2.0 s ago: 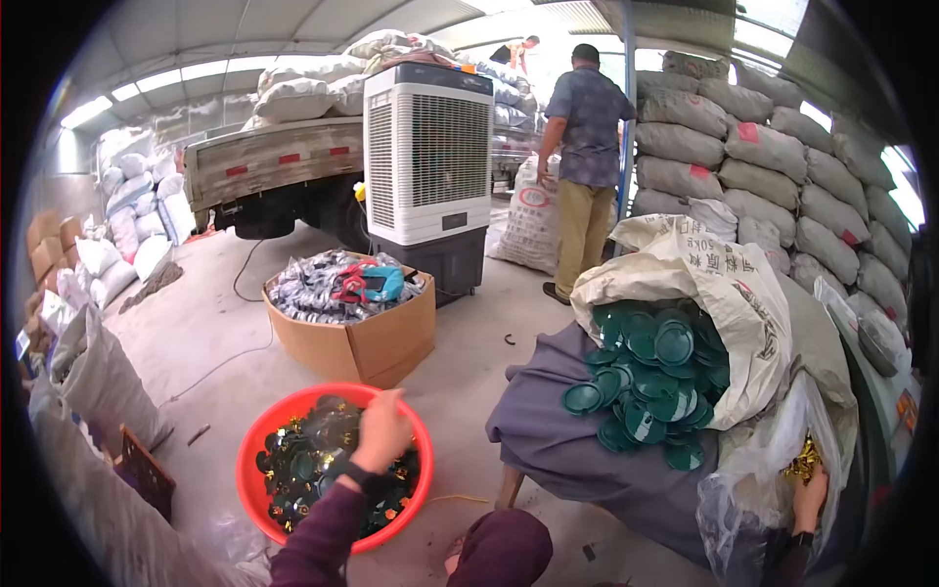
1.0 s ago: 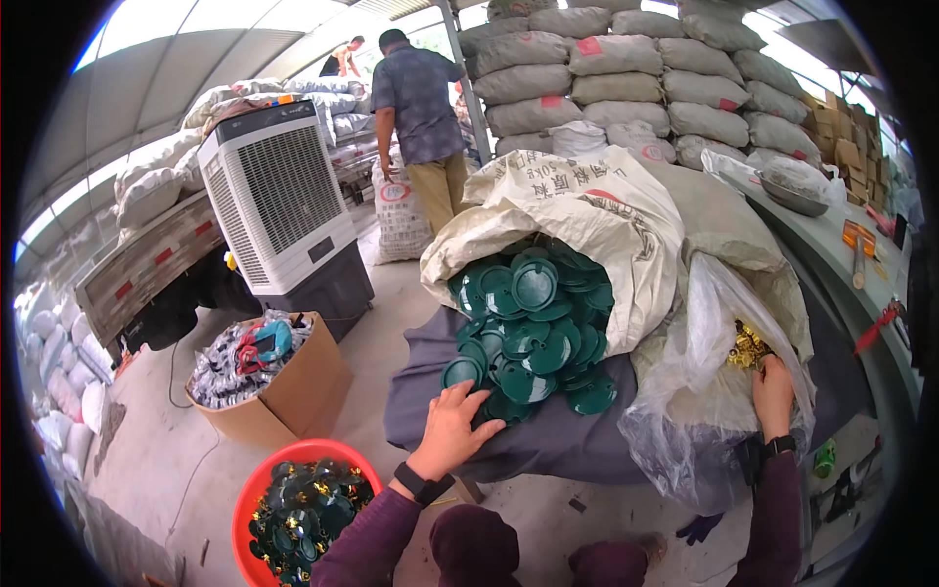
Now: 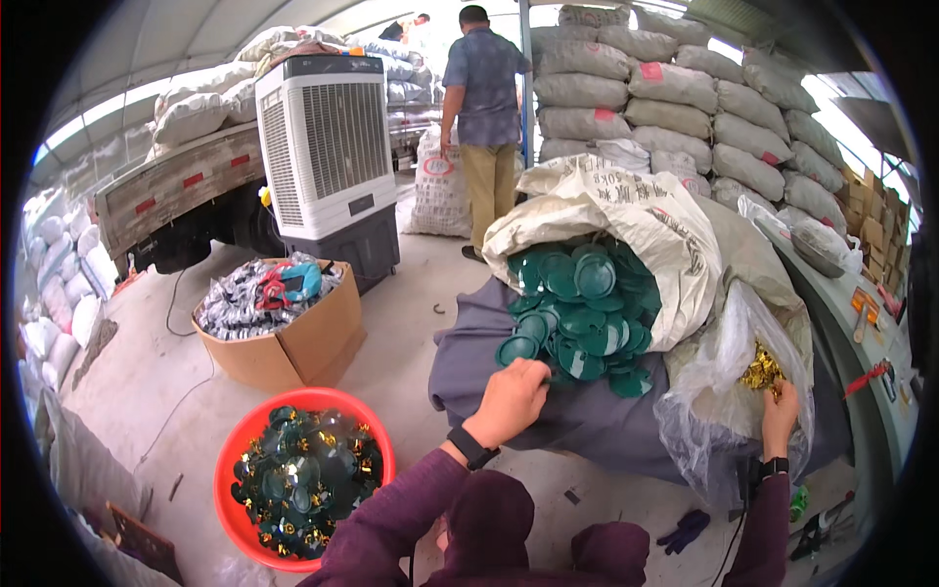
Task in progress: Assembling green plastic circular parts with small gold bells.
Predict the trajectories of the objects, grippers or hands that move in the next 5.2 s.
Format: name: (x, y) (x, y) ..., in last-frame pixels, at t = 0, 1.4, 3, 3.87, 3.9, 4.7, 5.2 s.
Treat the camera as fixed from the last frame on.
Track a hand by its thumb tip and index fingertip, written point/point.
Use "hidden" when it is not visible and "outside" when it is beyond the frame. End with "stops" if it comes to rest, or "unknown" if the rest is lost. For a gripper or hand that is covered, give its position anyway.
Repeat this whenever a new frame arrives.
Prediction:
green plastic disc: (546, 376) (571, 454) hidden hidden hidden hidden hidden
small gold bell: (776, 387) (584, 467) hidden hidden hidden hidden hidden
green plastic disc: (516, 351) (516, 351) (509, 344) (593, 460) (593, 461) (587, 469) hidden
small gold bell: hidden hidden hidden (616, 470) (616, 472) (598, 481) hidden
left hand: (544, 388)/(545, 378) (563, 482)/(566, 462) (501, 367)/(499, 362) (588, 480)/(592, 471) (588, 481)/(591, 472) (584, 498)/(580, 484) (280, 438)/(282, 431)
right hand: (769, 394)/(776, 383) (580, 474)/(587, 456) (742, 381)/(746, 371) (614, 484)/(615, 460) (614, 485)/(615, 462) (597, 483)/(594, 477) (780, 396)/(784, 395)

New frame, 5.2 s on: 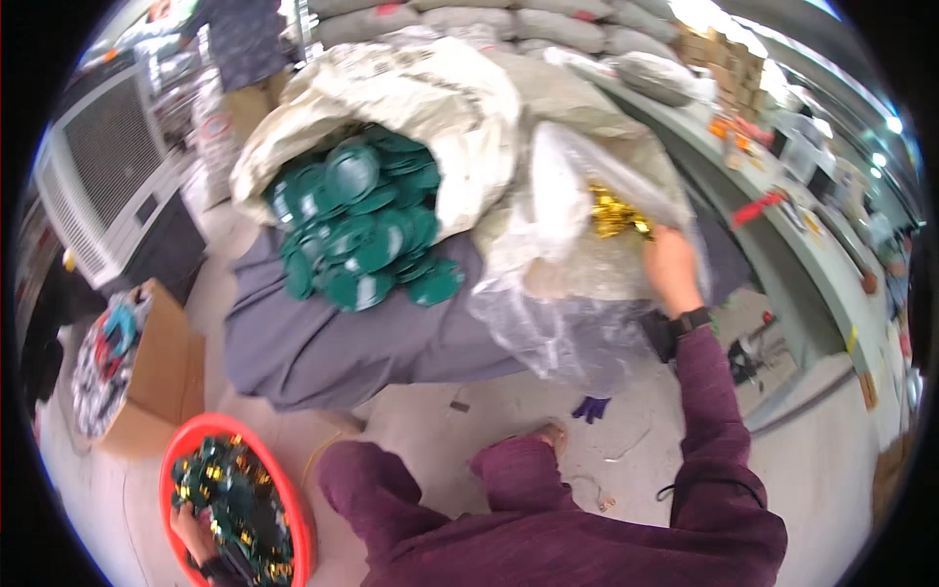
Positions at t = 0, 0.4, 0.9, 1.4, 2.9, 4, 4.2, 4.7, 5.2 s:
green plastic disc: (299, 273) (299, 273) (315, 263) (276, 312) (370, 405) (188, 465) hidden hidden hidden
small gold bell: hidden hidden hidden (625, 232) (413, 400) (204, 449) hidden hidden hidden
left hand: (185, 501)/(182, 493) (225, 389)/(211, 365) (321, 291)/(311, 287) (286, 319)/(293, 331) (392, 417)/(399, 403) (206, 466)/(205, 457) (182, 512)/(180, 509) (323, 317)/(302, 269) (353, 298)/(342, 256)
right hand: (653, 243)/(657, 240) (654, 245)/(656, 235) (645, 250)/(641, 222) (624, 243)/(629, 235) (416, 403)/(406, 389) (521, 303)/(515, 299) (606, 247)/(604, 241) (620, 250)/(626, 225) (619, 245)/(618, 216)

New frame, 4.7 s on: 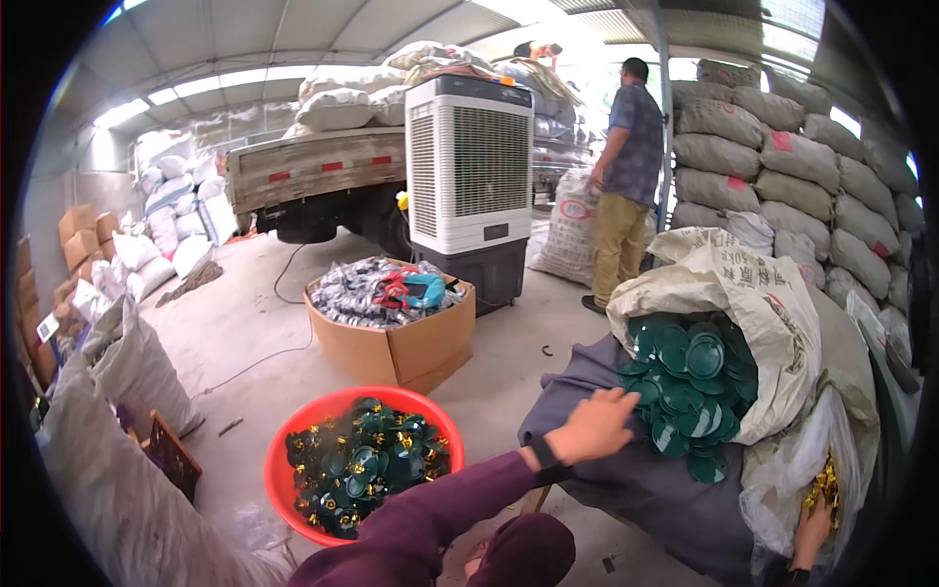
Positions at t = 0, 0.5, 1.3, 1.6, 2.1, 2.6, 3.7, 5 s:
green plastic disc: hidden hidden hidden hidden (657, 415) (646, 417) (647, 422) (657, 515)
small gold bell: hidden hidden hidden hidden hidden hidden (807, 519) (662, 534)
left hand: (622, 434)/(633, 393) (642, 436)/(655, 402) (644, 432)/(647, 419) (654, 431)/(650, 424) (658, 425)/(657, 412) (647, 426)/(642, 414) (647, 414)/(646, 400) (627, 549)/(647, 537)
right hand: (807, 515)/(824, 497) (810, 510)/(824, 485) (808, 513)/(815, 503) (815, 508)/(817, 504) (795, 523)/(799, 514) (801, 523)/(808, 512) (800, 528)/(807, 519) (649, 535)/(650, 528)

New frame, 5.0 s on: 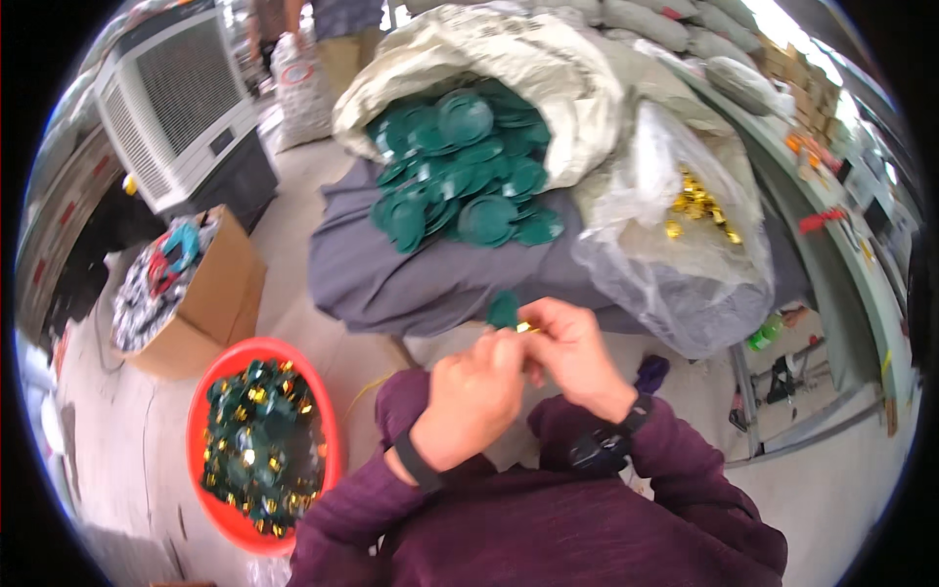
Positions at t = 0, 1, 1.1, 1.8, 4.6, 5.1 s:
green plastic disc: (503, 311) (450, 364) (449, 362) hidden hidden hidden
small gold bell: (527, 327) (481, 367) (479, 364) hidden hidden hidden
left hand: (501, 365)/(509, 342) (454, 380)/(447, 362) (455, 379)/(448, 363) (304, 337)/(284, 310) (397, 226)/(394, 228) (406, 230)/(401, 232)
right hand: (512, 336)/(509, 327) (474, 387)/(468, 360) (476, 387)/(471, 360) (640, 280)/(636, 264) unknown

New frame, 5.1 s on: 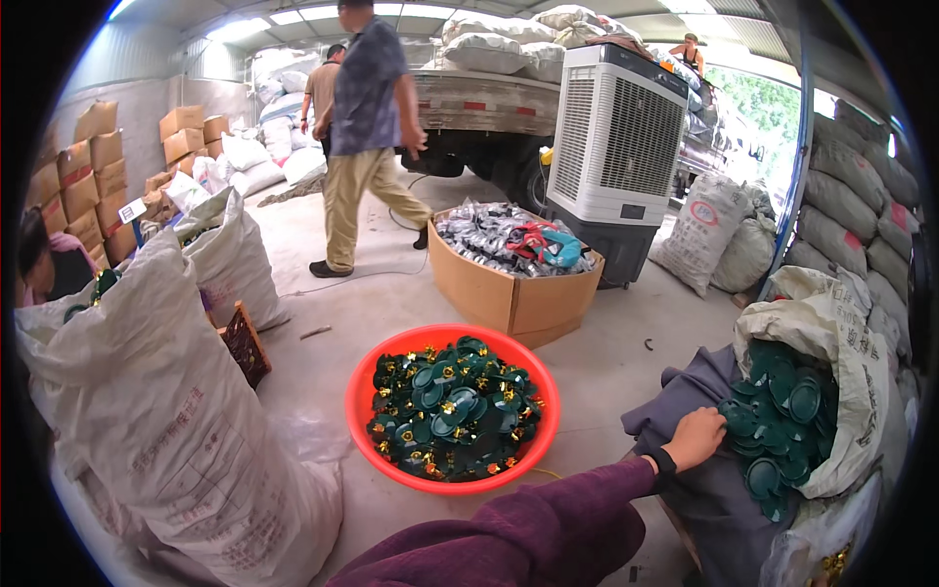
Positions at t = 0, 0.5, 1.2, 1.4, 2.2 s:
green plastic disc: (732, 415) (721, 406) (718, 452) (725, 506) (717, 530)
left hand: (722, 431)/(717, 429) (719, 413)/(712, 414) (721, 466)/(712, 472) (717, 520)/(719, 520) (684, 558)/(697, 538)

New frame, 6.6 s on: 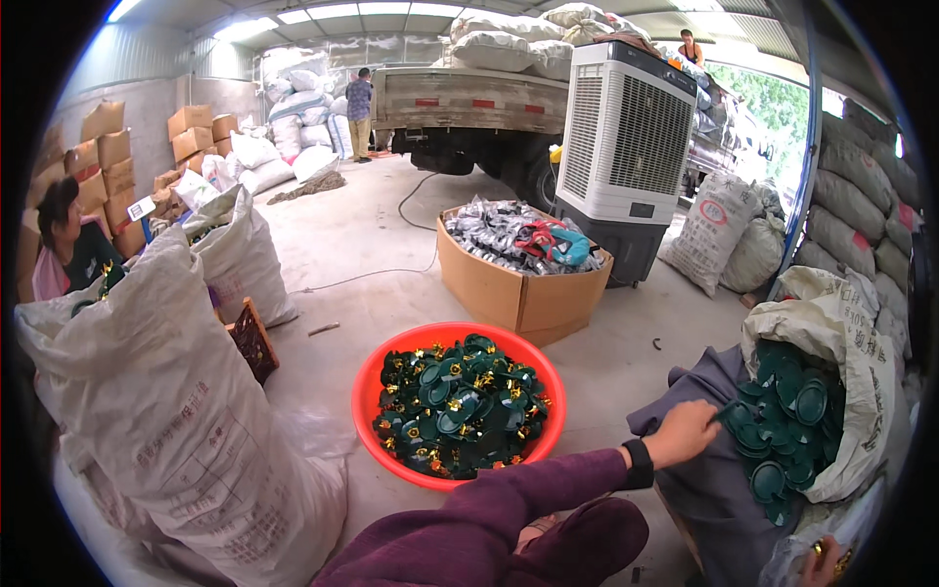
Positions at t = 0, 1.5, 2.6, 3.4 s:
green plastic disc: (723, 412) (712, 535) hidden hidden
left hand: (715, 423)/(707, 422) (680, 559)/(693, 543) (495, 408)/(489, 396) (436, 396)/(434, 391)

